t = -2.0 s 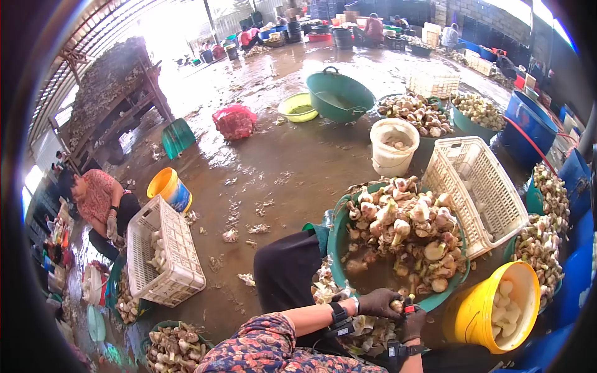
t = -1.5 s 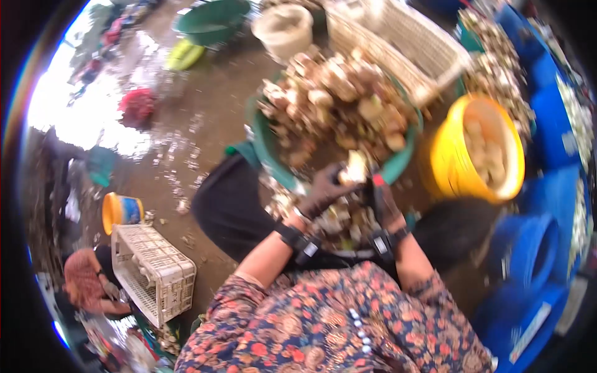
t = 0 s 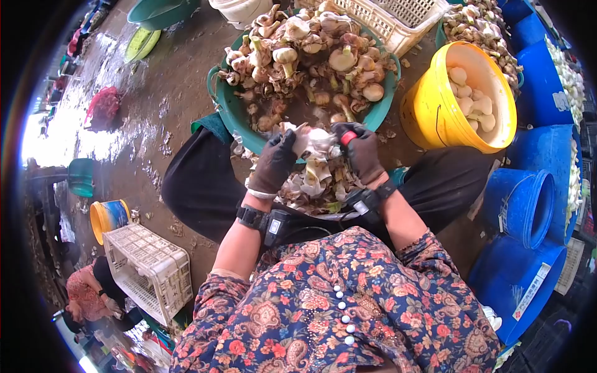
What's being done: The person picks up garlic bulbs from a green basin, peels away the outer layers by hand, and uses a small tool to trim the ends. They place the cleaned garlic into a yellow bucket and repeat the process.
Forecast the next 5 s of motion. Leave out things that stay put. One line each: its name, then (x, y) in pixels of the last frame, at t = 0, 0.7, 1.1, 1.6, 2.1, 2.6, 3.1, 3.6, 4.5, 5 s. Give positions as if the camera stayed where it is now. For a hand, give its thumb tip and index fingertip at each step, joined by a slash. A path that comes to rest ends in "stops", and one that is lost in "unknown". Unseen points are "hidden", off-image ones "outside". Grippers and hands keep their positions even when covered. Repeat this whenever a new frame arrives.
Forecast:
small knife with red band: (346, 137) (353, 139) (332, 153) (353, 145) (344, 146) (350, 150) (344, 153) (347, 152) (390, 82) (336, 139)
garlic bulb: (317, 142) (324, 132) (312, 140) (322, 136) (317, 136) (321, 141) (321, 147) (323, 147) hidden hidden
garlic bulb: (266, 122) (266, 122) (266, 122) (266, 122) (266, 122) (266, 122) (266, 122) (266, 122) (286, 125) (319, 136)
left hand: (296, 136)/(303, 132) (339, 143)/(315, 113) (298, 127)/(312, 132) (282, 126)/(281, 137) (316, 136)/(310, 123) (272, 140)/(265, 137) (314, 152)/(307, 150) (305, 145)/(300, 150) (293, 132)/(286, 125) (329, 152)/(320, 128)
right hand: (338, 125)/(334, 125) (347, 125)/(343, 127) (322, 144)/(320, 137) (340, 143)/(331, 139) (335, 138)/(329, 147) (338, 144)/(333, 151) (335, 148)/(333, 157) (338, 147)/(333, 155) (380, 69)/(368, 79) (328, 132)/(334, 141)

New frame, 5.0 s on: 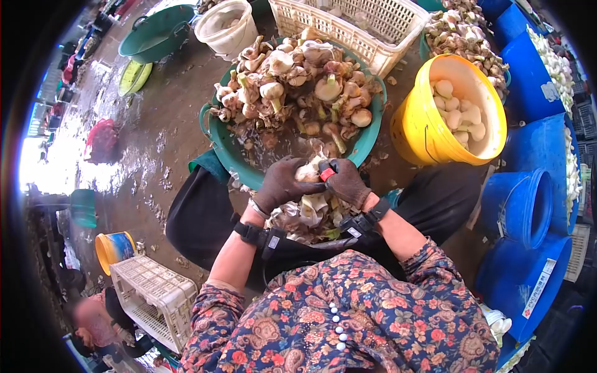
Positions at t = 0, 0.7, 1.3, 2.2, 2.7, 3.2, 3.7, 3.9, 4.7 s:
small knife with red band: (326, 173) (334, 170) (330, 176) (324, 196) (323, 190) (349, 170) (320, 183) (333, 172) (328, 182)
garlic bulb: (310, 172) (323, 181) (319, 187) (316, 181) (310, 179) (260, 169) (302, 184) (310, 184) (305, 187)
left hand: (320, 187)/(310, 164) (312, 186)/(312, 172) (312, 192)/(313, 174) (289, 172)/(291, 173) (296, 183)/(298, 183) (278, 187)/(278, 179) (284, 169)/(288, 171) (264, 163)/(270, 165) (318, 203)/(311, 181)
right hand: (318, 167)/(325, 174) (320, 169)/(311, 182) (317, 180)/(310, 186) (313, 196)/(308, 165) (309, 187)/(303, 173) (332, 175)/(314, 171) (304, 182)/(295, 179) (322, 171)/(303, 173) (316, 181)/(317, 179)

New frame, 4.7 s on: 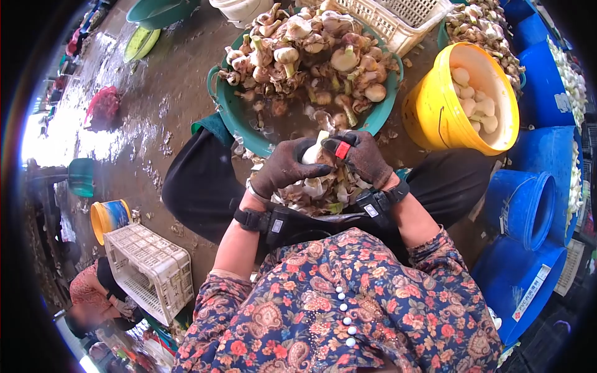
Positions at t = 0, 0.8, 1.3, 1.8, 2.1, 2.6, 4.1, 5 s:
small knife with red band: (340, 149) (342, 145) (334, 163) (343, 156) (351, 155) (345, 151) (359, 152) (345, 133)
garlic bulb: (315, 153) (322, 154) (322, 162) (319, 155) (317, 155) (325, 138) (324, 150) (326, 145)
left hand: (329, 169)/(323, 147) (327, 161)/(320, 135) (315, 161)/(312, 156) (303, 140)/(308, 148) (292, 135)/(293, 133) (316, 150)/(320, 168) (280, 135)/(270, 127) (327, 162)/(321, 163)
right hand: (328, 147)/(329, 146) (334, 133)/(330, 152) (326, 162)/(324, 151) (326, 152)/(321, 151) (331, 154)/(322, 149) (331, 146)/(332, 139) (345, 143)/(323, 141) (337, 122)/(333, 129)

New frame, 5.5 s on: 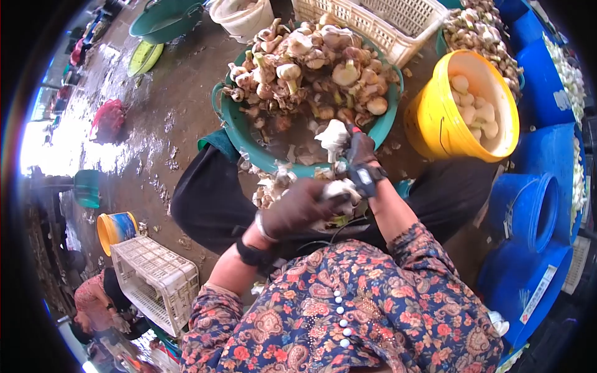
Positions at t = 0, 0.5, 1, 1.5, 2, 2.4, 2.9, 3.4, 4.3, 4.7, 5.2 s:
small knife with red band: (354, 130) (352, 139) (356, 147) (348, 145) (340, 143) (351, 153) (358, 148) (345, 175) (351, 172) (349, 168) (346, 188)
garlic bulb: (334, 136) (328, 144) (335, 156) (388, 28) hidden hidden hidden hidden hidden hidden hidden
garlic bulb: (283, 122) (283, 122) (283, 122) (300, 129) (324, 139) (338, 148) (345, 155) (334, 150) (332, 162) (339, 171) (328, 176)
left hand: (342, 204)/(335, 199) (330, 165)/(338, 144) (318, 185)/(316, 179) (289, 126)/(283, 125) (330, 153)/(325, 142) (343, 163)/(335, 138) (342, 170)/(334, 137) (322, 148)/(325, 147) (317, 151)/(319, 151) (330, 171)/(329, 156) (307, 161)/(304, 166)
right hand: (349, 125)/(343, 133) (345, 130)/(340, 141) (351, 141)/(347, 149) (415, 56)/(394, 55) (339, 141)/(342, 144) (343, 144)/(345, 155) (356, 136)/(338, 149) (334, 169)/(329, 151) (337, 156)/(327, 160) (336, 173)/(328, 175) (329, 182)/(321, 162)

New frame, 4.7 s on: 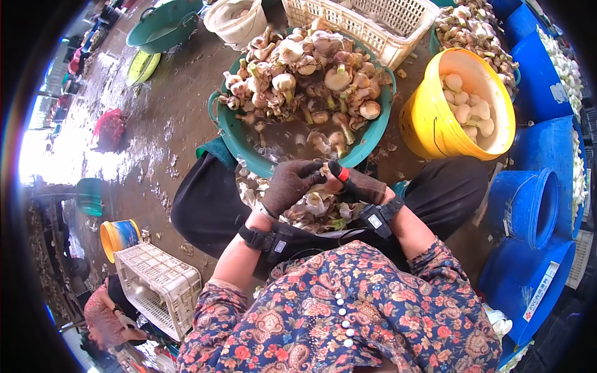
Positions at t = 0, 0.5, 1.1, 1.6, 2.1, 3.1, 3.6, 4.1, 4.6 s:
small knife with red band: (341, 173) (338, 193) (345, 174) (344, 172) (338, 179) (348, 170) (333, 183) (361, 153) (356, 154)
garlic bulb: (330, 177) (320, 182) (325, 168) (323, 170) (326, 174) (335, 163) (330, 171) (338, 161) (337, 166)
left hand: (322, 177)/(321, 162) (302, 167)/(298, 172) (308, 168)/(314, 174) (286, 157)/(291, 165) (318, 176)/(320, 186) (305, 170)/(301, 172) (315, 170)/(316, 188) (298, 188)/(289, 186) (326, 191)/(319, 187)
right hand: (329, 179)/(322, 181) (321, 187)/(314, 168) (329, 175)/(320, 150) (328, 166)/(319, 167) (325, 172)/(318, 171) (333, 163)/(329, 152) (324, 177)/(328, 163) (355, 143)/(352, 152) (344, 148)/(347, 157)

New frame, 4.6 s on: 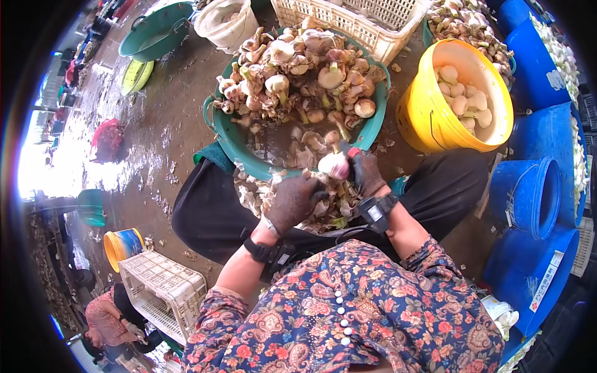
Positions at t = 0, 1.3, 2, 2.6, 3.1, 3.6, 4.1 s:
small knife with red band: (353, 152) hidden hidden (363, 134) (366, 135) (343, 151) (353, 151)
garlic bulb: (334, 165) (340, 159) (387, 117) (469, 79) stops
left hand: (324, 191)/(317, 187) (338, 188)/(333, 204) (335, 178)/(318, 161) (308, 186)/(303, 178) (314, 156)/(308, 142) (340, 166)/(331, 146) (332, 163)/(328, 146)
right hand: (340, 146)/(343, 155) (338, 167)/(331, 151) (403, 115)/(385, 110) (359, 122)/(349, 131) (362, 123)/(351, 135) (339, 145)/(346, 151) (347, 140)/(332, 155)

